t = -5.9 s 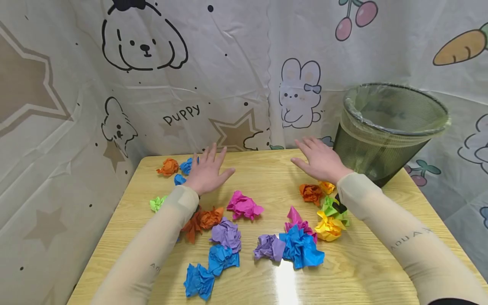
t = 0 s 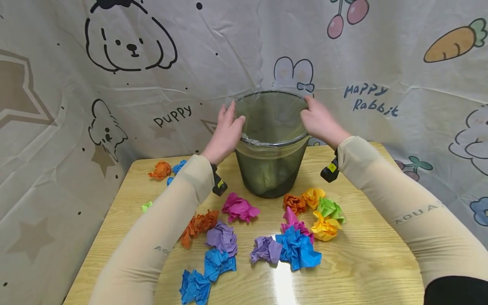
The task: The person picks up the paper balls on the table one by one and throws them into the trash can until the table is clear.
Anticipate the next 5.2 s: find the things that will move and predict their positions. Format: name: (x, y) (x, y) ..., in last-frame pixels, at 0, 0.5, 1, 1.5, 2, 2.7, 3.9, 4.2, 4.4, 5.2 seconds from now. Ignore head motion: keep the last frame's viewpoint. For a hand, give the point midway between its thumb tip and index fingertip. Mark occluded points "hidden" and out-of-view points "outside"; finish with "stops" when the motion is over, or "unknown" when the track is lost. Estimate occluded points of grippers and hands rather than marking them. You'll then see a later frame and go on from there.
black mesh trash can: (271, 144) (265, 144) (258, 146) stops
large yellow paper ball: (325, 227) (325, 227) (325, 227) (325, 227) (325, 227) (325, 227) (323, 233) (321, 233) (321, 229) (326, 202)
left hand: (234, 109) (223, 114) (218, 110) stops
right hand: (298, 102) (292, 108) (286, 106) (285, 106) (284, 104) (311, 159) (310, 231) (309, 230) (312, 226) (315, 204)

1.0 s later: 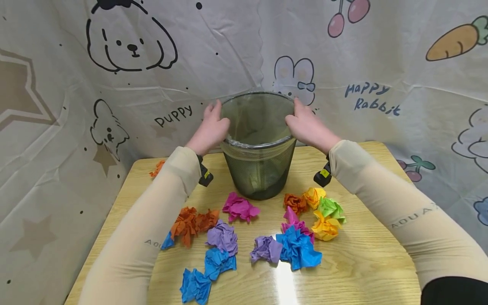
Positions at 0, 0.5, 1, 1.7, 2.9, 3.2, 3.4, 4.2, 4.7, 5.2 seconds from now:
large yellow paper ball: (326, 226) (326, 226) (326, 226) (326, 226) (323, 233) (321, 233) (321, 229) (326, 202) (333, 163) (331, 122)
right hand: (286, 106) (285, 105) (284, 103) (311, 159) (310, 231) (309, 230) (312, 226) (315, 204) (319, 167) (317, 128)

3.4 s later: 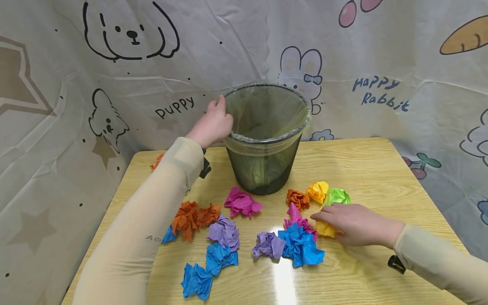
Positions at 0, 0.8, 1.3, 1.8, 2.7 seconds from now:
large yellow paper ball: (326, 227) (332, 200) (342, 160) (341, 118) (286, 95)
right hand: (316, 223) (320, 201) (326, 164) (326, 124) (277, 102)

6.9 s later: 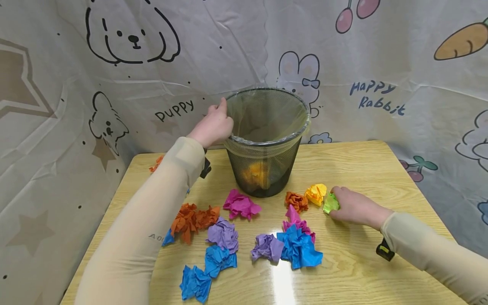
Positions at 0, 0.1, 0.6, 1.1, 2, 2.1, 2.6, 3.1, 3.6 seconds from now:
green paper ball: (331, 202) (331, 203) (331, 205) (337, 199) (349, 145) (349, 139) (345, 120) (322, 96) (290, 92)
right hand: (322, 202) (323, 202) (323, 202) (329, 195) (338, 144) (339, 138) (335, 119) (313, 95) (283, 94)

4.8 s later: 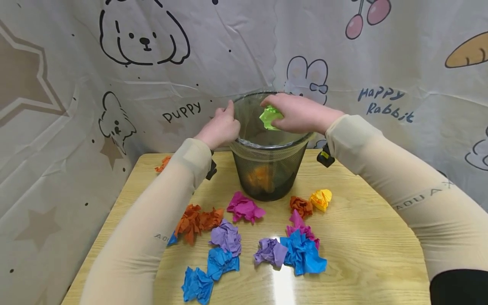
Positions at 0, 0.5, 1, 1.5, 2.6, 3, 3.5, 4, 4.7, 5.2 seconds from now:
green paper ball: (270, 117) (280, 174) stops
small yellow paper ball: (321, 199) (321, 199) (321, 199) (321, 199) (320, 201) (318, 202) (319, 200) (326, 188) (344, 165) (353, 143)
right hand: (261, 116) (256, 116) (282, 106) (321, 121) (304, 197) (305, 202) (310, 198) (316, 186) (329, 166) (337, 145)

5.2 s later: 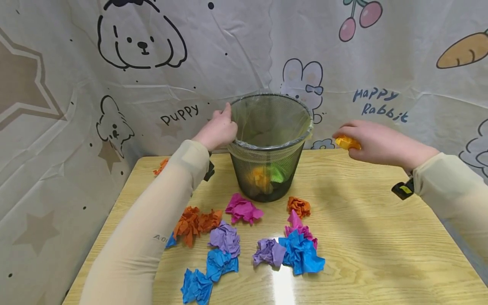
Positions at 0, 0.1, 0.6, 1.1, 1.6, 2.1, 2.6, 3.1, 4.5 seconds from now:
small yellow paper ball: (347, 142) (347, 137) (342, 117) (327, 107) (302, 108) (276, 116) (267, 121) (266, 127) (256, 168)
right hand: (332, 145) (332, 140) (327, 121) (313, 111) (292, 112) (269, 120) (261, 125) (259, 131) (298, 139)

